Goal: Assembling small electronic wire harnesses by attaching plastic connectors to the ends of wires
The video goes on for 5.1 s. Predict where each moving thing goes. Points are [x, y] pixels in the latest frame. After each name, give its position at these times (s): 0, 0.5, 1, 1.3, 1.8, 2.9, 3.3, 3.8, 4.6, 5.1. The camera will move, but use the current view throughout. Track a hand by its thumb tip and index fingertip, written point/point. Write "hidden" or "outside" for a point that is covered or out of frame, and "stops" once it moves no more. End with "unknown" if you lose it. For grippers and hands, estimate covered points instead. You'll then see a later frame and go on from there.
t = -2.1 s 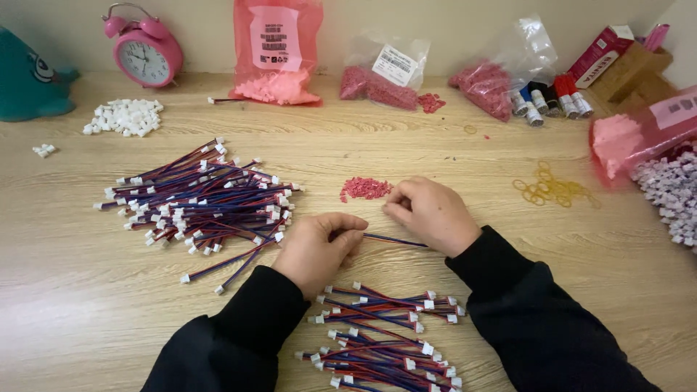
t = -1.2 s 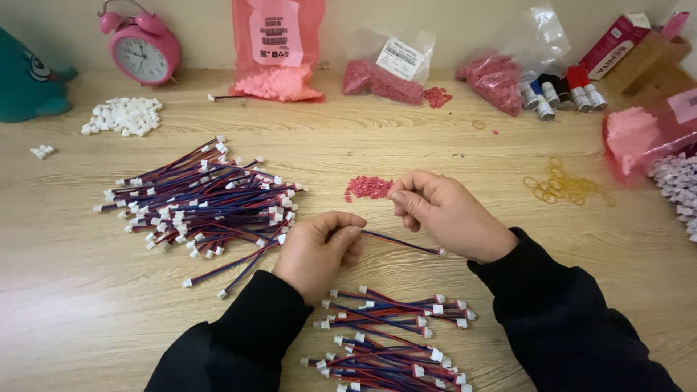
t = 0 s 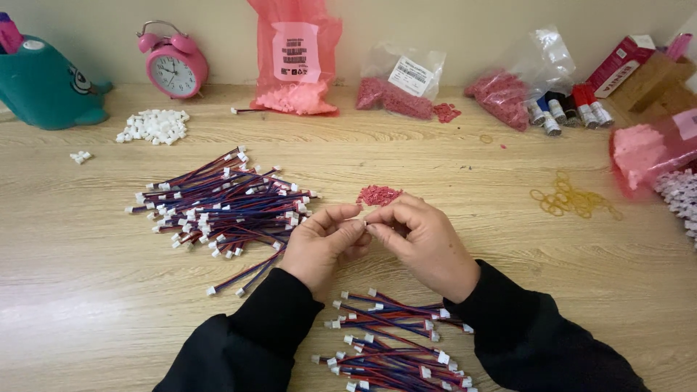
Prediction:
red and blue wire harness: [369, 225] [368, 225] [378, 226] [374, 225] [383, 230] [371, 226] stops
right hand: [370, 225]/[366, 220] [371, 228]/[367, 219] [382, 218]/[377, 207] [383, 229]/[375, 220] [377, 234]/[365, 210] [371, 227]/[366, 225] [374, 228]/[365, 225] [370, 226]/[359, 226] [371, 226]/[363, 228] [372, 231]/[356, 229]

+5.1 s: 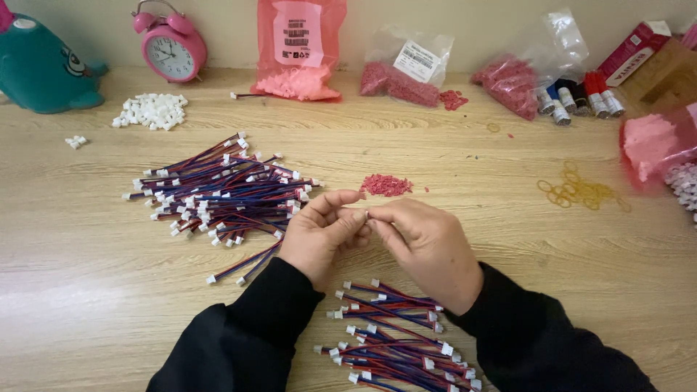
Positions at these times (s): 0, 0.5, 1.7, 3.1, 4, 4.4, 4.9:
red and blue wire harness: [369, 216] [372, 218] [375, 219] [305, 209] hidden hidden hidden
red and blue wire harness: hidden hidden hidden [402, 263] [403, 240] [404, 230] [396, 231]
left hand: [362, 212]/[359, 197] [365, 216]/[359, 201] [370, 215]/[368, 201] [393, 274]/[392, 262] [361, 226]/[369, 219] [367, 223]/[368, 218] [358, 219]/[364, 212]
right hand: [377, 221]/[360, 219] [376, 223]/[366, 218] [381, 222]/[373, 210] [415, 268]/[417, 268] [421, 193]/[425, 189] [424, 191]/[430, 194] [410, 195]/[399, 193]

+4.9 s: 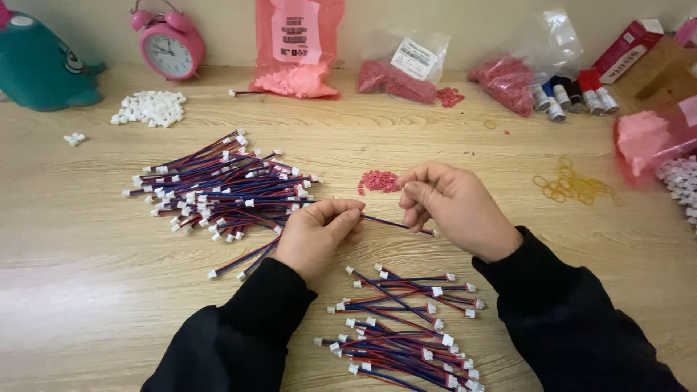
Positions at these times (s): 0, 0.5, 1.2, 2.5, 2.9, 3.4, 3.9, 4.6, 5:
red and blue wire harness: [394, 224] [368, 212] [385, 218] [368, 219] [312, 181] hidden hidden hidden hidden
red and blue wire harness: hidden hidden hidden hidden hidden [382, 271] [406, 223] [408, 236] [406, 234]
left hand: [357, 213]/[362, 206] [357, 212]/[355, 197] [365, 216]/[362, 202] [366, 221]/[369, 206] [264, 188]/[267, 168] [326, 245]/[332, 225] [364, 223]/[367, 214] stops
right hand: [408, 188]/[398, 187] [373, 231]/[366, 210] [370, 219]/[370, 217] [373, 227]/[368, 221] [393, 245]/[397, 239] [382, 291]/[398, 288] [429, 183]/[421, 177] [417, 195]/[413, 190] [409, 204]/[410, 203]

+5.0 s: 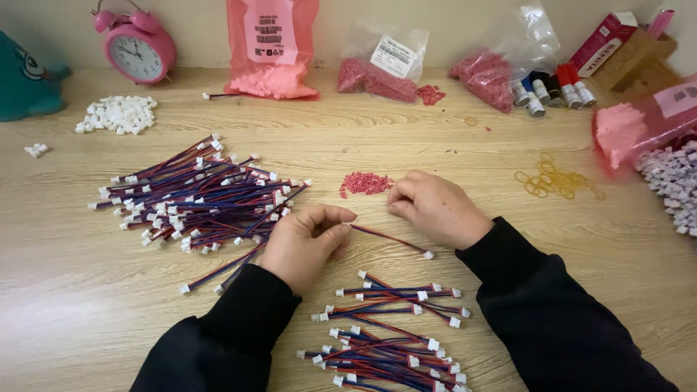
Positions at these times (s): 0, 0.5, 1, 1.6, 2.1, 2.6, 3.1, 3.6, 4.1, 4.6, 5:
red and blue wire harness: [390, 237] [393, 245] [388, 245] [373, 227] [389, 239] [372, 233] [400, 257] [356, 236] stops
left hand: [348, 230]/[352, 219] [351, 229]/[352, 223] [346, 228]/[348, 216] [341, 225]/[345, 214] [344, 228]/[351, 221] [353, 224]/[361, 220] [362, 241]/[367, 235] [355, 234]/[359, 231] [347, 227]/[356, 224] stops
right hand: [392, 207]/[393, 205] [393, 210]/[396, 204] [397, 189]/[397, 183] [373, 210]/[368, 198] [375, 204]/[371, 201] [356, 225]/[354, 219] [354, 240]/[356, 235] [351, 234]/[347, 235] [352, 228]/[344, 230] [355, 224]/[346, 228] [351, 232]/[344, 224]

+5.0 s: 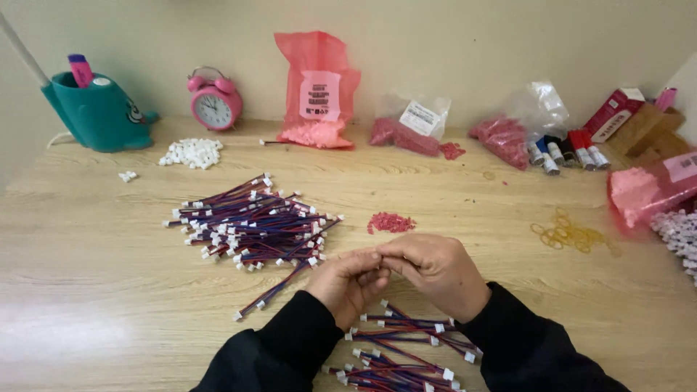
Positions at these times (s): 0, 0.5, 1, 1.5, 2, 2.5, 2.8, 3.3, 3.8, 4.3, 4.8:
red and blue wire harness: [382, 264] [382, 254] [389, 255] [392, 255] [378, 258] [404, 260] [358, 235] hidden hidden hidden hidden
red and blue wire harness: hidden hidden hidden hidden hidden hidden hidden [390, 300] [417, 273] stops
left hand: [378, 259]/[385, 256] [373, 254]/[382, 245] [369, 253]/[370, 244] [372, 254]/[371, 241] [374, 253]/[370, 238] [379, 258]/[378, 241] [328, 234]/[328, 219] [368, 289]/[372, 272] [380, 263]/[385, 263] [381, 263]/[386, 264] [378, 269]/[386, 264]
right hand: [382, 260]/[377, 253] [390, 252]/[382, 245] [383, 255]/[374, 250] [383, 258]/[376, 247] [382, 255]/[376, 255] [385, 262]/[377, 260] [387, 270]/[387, 263] [402, 300]/[407, 303] [432, 222]/[425, 217] [434, 230]/[429, 229] [431, 257]/[435, 256]

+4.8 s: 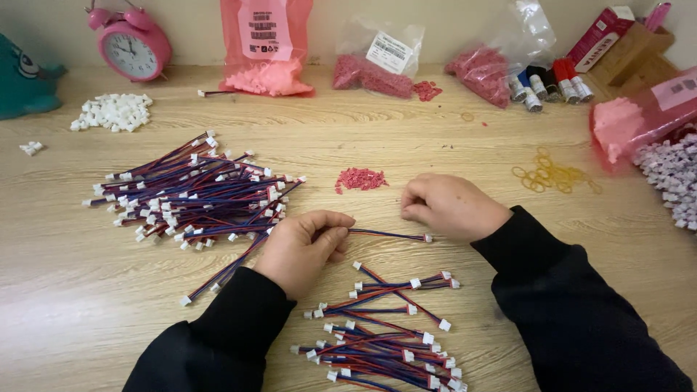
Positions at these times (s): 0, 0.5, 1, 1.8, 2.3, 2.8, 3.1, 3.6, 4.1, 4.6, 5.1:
red and blue wire harness: [388, 234] [384, 231] [348, 215] [367, 215] [351, 219] [345, 219] [343, 221] [345, 221] hidden hidden hidden
red and blue wire harness: hidden hidden hidden hidden hidden hidden hidden hidden [375, 295] [384, 236] [388, 230]
left hand: [345, 232]/[353, 225] [340, 223]/[345, 216] [337, 213]/[334, 203] [344, 219]/[335, 202] [344, 219]/[337, 202] [340, 218]/[331, 196] [338, 218]/[328, 192] [343, 220]/[340, 192] [197, 199]/[189, 177] [346, 233]/[351, 228] [352, 228]/[355, 228]
right hand: [403, 212]/[407, 210] [379, 201]/[368, 203] [359, 226]/[352, 217] [357, 218]/[333, 189] [353, 223]/[339, 204] [347, 222]/[344, 221] [352, 222]/[343, 222] [354, 223]/[345, 219] [385, 297]/[394, 287] [415, 220]/[416, 232] [385, 186]/[388, 182]

